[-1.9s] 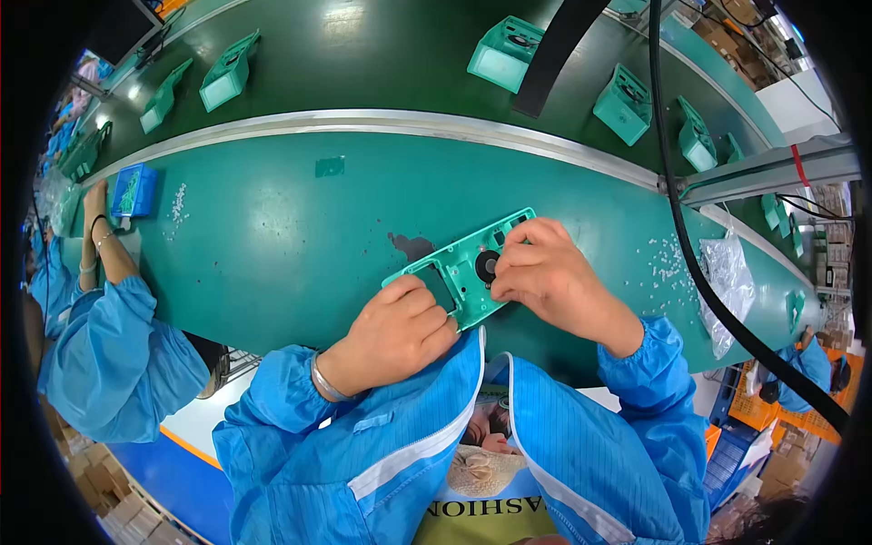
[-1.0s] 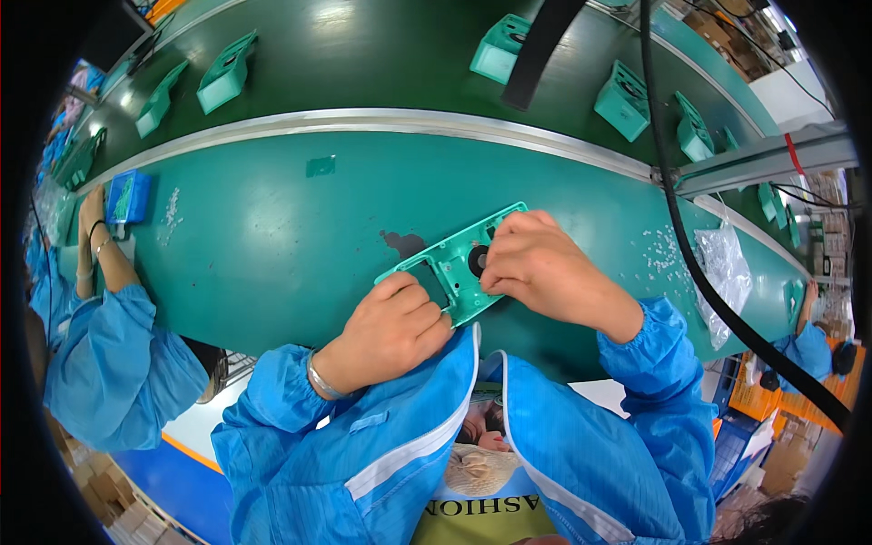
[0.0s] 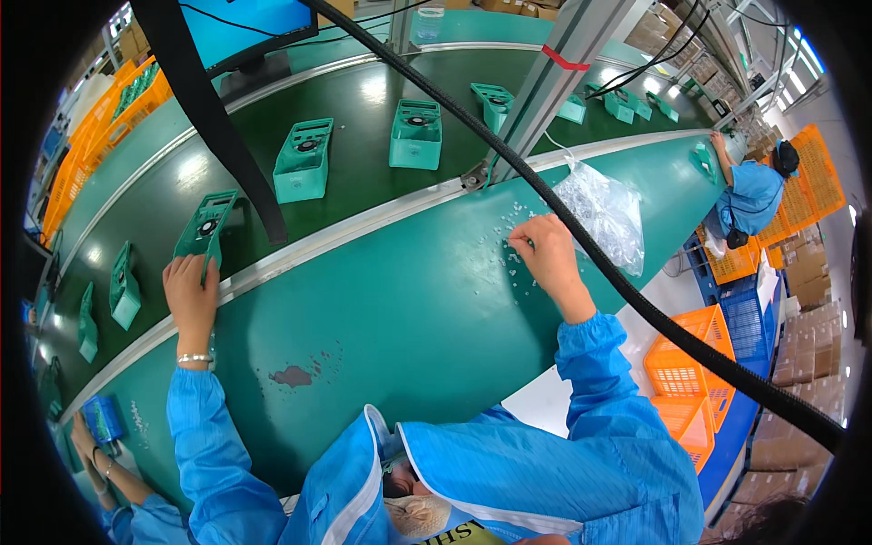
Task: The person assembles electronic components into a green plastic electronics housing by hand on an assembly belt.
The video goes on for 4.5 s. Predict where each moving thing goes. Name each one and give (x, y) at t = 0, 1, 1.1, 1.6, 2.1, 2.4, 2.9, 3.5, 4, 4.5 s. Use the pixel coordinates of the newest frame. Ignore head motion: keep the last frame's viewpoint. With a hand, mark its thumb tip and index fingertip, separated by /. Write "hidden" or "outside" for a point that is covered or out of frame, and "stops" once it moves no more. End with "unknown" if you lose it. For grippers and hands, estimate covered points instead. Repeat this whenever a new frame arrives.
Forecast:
green plastic housing with fan: (204, 232) (240, 201) stops
green plastic housing with fan: (124, 285) (133, 261) (138, 265) (151, 278) (372, 375) (373, 376) (372, 378) (365, 371) stops
left hand: (211, 261)/(205, 264) (153, 270)/(132, 262) (158, 267)/(136, 262) (179, 331)/(167, 332) (379, 439)/(375, 439) (378, 438)/(376, 439) (378, 440)/(377, 441) (367, 435)/(367, 436) stops
right hand: (514, 242)/(515, 241) (525, 245)/(526, 242) (529, 244)/(531, 241) (477, 290)/(482, 283) (380, 333)/(378, 328) (371, 335)/(370, 330) (374, 346)/(372, 339) (394, 343)/(373, 326) (507, 246)/(512, 242) (511, 249)/(513, 244)

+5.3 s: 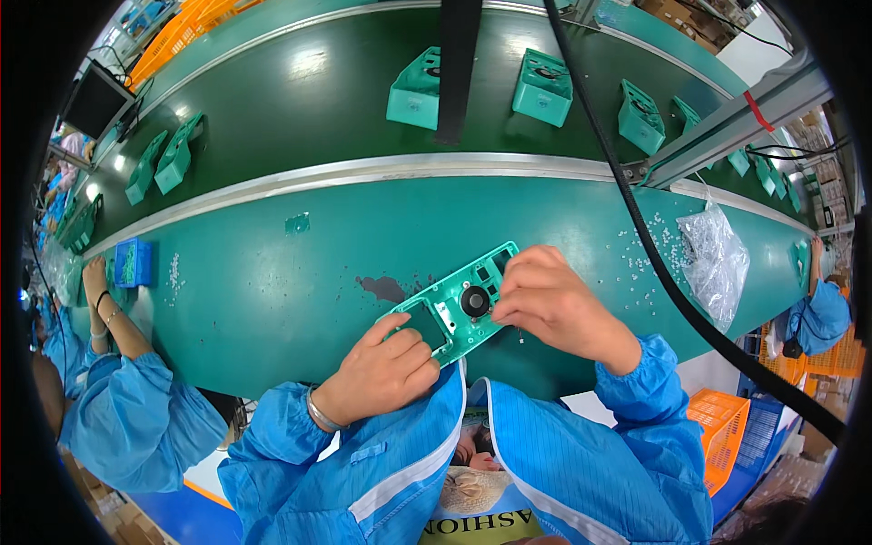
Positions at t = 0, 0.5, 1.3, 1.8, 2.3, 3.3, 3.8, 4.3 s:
green plastic housing with fan: (459, 307) (449, 308) (446, 314) (419, 287) (273, 109) (379, 91) stops
green plastic housing with fan: (178, 153) (178, 153) (178, 153) (178, 153) (178, 153) (254, 183) (446, 281) (447, 284)
left hand: (426, 371)/(422, 370) (426, 373)/(420, 372) (426, 374)/(422, 373) (404, 348)/(397, 353) (339, 136)/(326, 131) (246, 254)/(240, 250) (396, 358)/(397, 349) (411, 357)/(411, 351)
right hand: (508, 318)/(508, 311) (490, 337)/(490, 331) (486, 334)/(487, 329) (513, 318)/(508, 304) (520, 324)/(518, 315) (636, 252)/(641, 250) (622, 255)/(627, 252) (630, 257)/(632, 254)

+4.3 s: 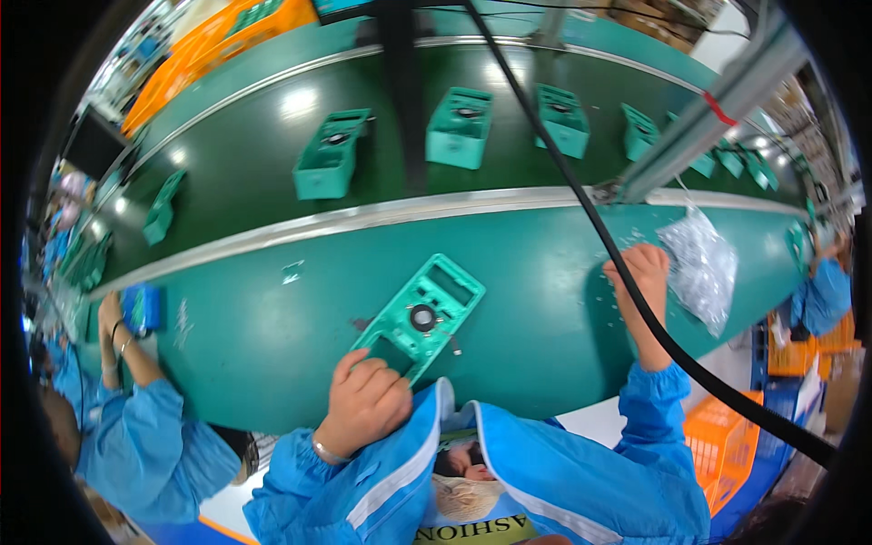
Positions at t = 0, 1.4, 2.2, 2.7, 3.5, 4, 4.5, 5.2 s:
left hand: (402, 392)/(401, 386) (442, 404)/(437, 401) (428, 399)/(425, 394) (424, 399)/(423, 392) (418, 398)/(414, 394) (396, 396)/(398, 385) stops
right hand: (606, 273)/(607, 270) (430, 317)/(428, 306) (568, 270)/(568, 263) (581, 270)/(584, 265) (590, 265)/(591, 262) (456, 349)/(452, 347) (460, 356)/(448, 348) (455, 360)/(450, 352)

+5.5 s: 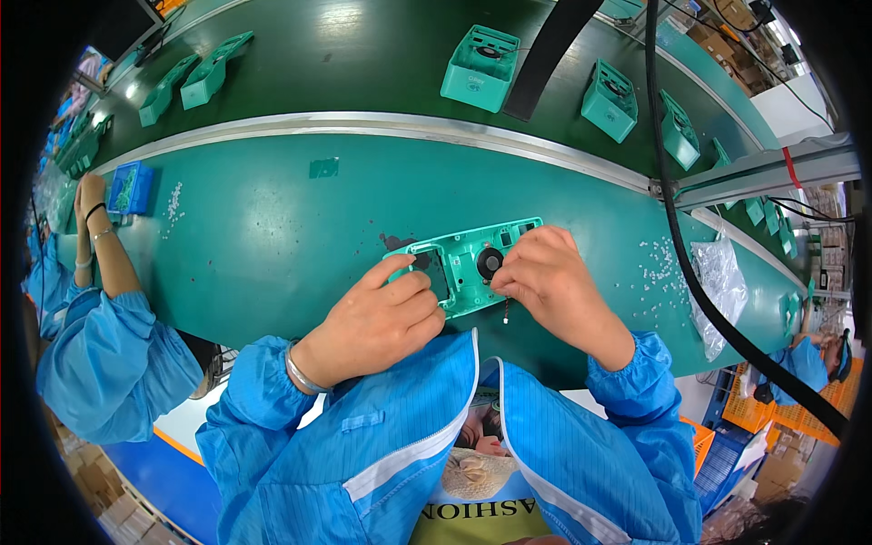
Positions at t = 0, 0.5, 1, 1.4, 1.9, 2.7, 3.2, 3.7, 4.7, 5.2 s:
green plastic housing with fan: (466, 268) (456, 260) (343, 145) (385, 52) (443, 35) (477, 56) stops
green plastic housing with fan: (215, 69) (215, 69) (215, 69) (215, 69) (215, 69) (249, 55) (308, 99) (511, 278) (495, 276) (510, 281)
left hand: (425, 328)/(425, 320) (412, 326)/(419, 315) (306, 212)/(303, 201) (354, 91)/(353, 81) (407, 69)/(408, 56) (254, 86)/(234, 65) (302, 188)/(293, 178) (479, 342)/(488, 332) stops
right hand: (501, 294)/(501, 290) (485, 297)/(485, 293) (648, 306)/(654, 301) (669, 285)/(672, 287) (664, 293)/(667, 295) (676, 295)/(679, 294) (629, 285)/(637, 282) (520, 245)/(525, 240) (518, 262)/(510, 243) (536, 266)/(532, 243)

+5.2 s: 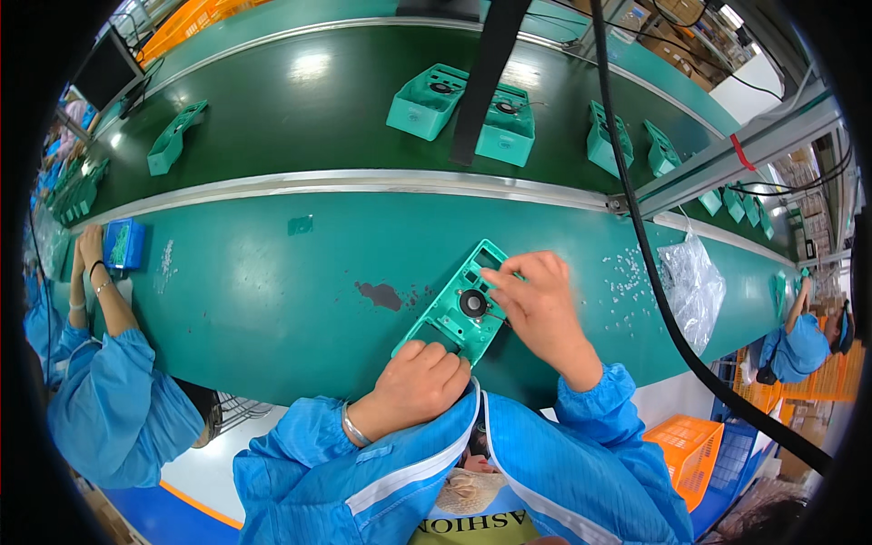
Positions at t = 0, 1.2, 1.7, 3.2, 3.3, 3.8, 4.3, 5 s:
green plastic housing with fan: (462, 312) (452, 302) (457, 297) (437, 299) (438, 298) (439, 299) (423, 284) (341, 97)
left hand: (454, 376)/(462, 365) (410, 373)/(427, 359) (416, 361)/(425, 350) (413, 353)/(412, 348) (413, 353)/(412, 348) (415, 355)/(416, 347) (392, 342)/(396, 332) (339, 114)/(327, 92)
right hand: (496, 295)/(488, 274) (635, 281)/(637, 278) (590, 287)/(594, 280) (476, 320)/(473, 314) (473, 319)/(471, 313) (470, 319)/(467, 315) (497, 296)/(490, 287) (515, 328)/(511, 316)

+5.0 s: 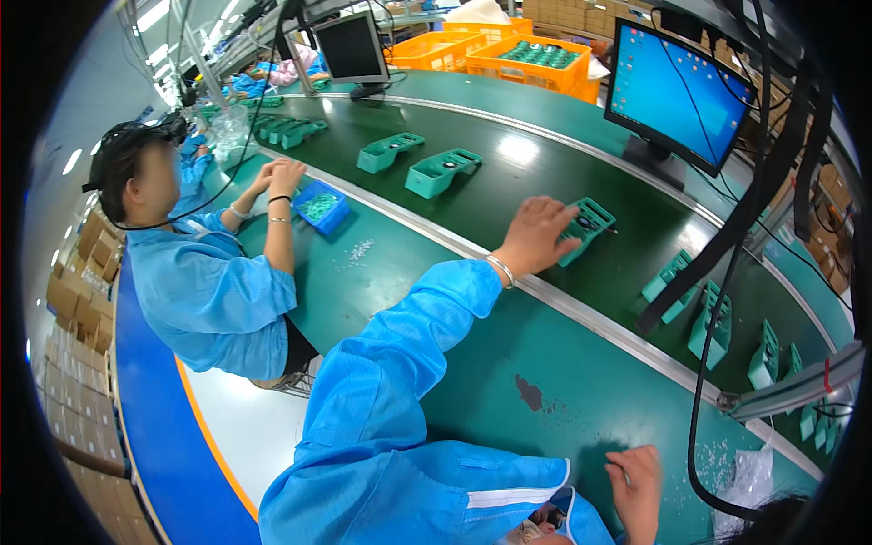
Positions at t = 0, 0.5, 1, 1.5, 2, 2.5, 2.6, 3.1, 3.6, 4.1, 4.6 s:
green plastic housing with fan: (580, 229) (609, 251) stops
green plastic housing with fan: (441, 172) (436, 179) (557, 380) (566, 405) (568, 407) (573, 419) stops
left hand: (566, 235)/(564, 211) (426, 204)/(413, 200) (502, 422)/(502, 413) (515, 452)/(516, 444) (513, 456)/(520, 447) (524, 466)/(530, 462) (527, 470)/(532, 466) unknown
right hand: (607, 471)/(610, 461) (629, 486)/(633, 479) (710, 482)/(714, 481) (698, 469)/(701, 468) (701, 470)/(704, 469) (652, 434)/(660, 431) (620, 416)/(626, 414) (590, 396)/(593, 395) (580, 415)/(586, 406) (689, 448)/(695, 443) (698, 464)/(702, 463)

